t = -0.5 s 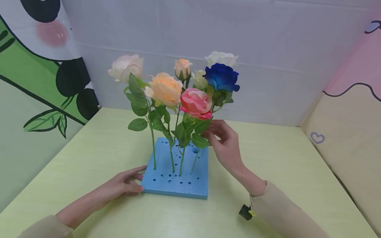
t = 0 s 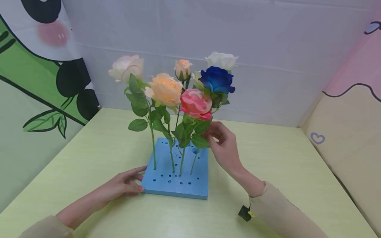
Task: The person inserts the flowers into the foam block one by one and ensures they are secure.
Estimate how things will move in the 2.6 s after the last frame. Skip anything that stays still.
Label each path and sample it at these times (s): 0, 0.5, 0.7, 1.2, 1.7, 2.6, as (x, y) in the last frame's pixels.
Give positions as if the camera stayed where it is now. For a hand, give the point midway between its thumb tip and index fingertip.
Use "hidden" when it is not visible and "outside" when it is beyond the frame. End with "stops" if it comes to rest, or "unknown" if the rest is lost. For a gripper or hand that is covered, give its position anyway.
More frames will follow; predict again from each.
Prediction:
blue artificial rose: (215, 99) (218, 103) (217, 105) (218, 111) (219, 114) hidden
right hand: (198, 129) (199, 134) (199, 137) (199, 142) (198, 143) unknown

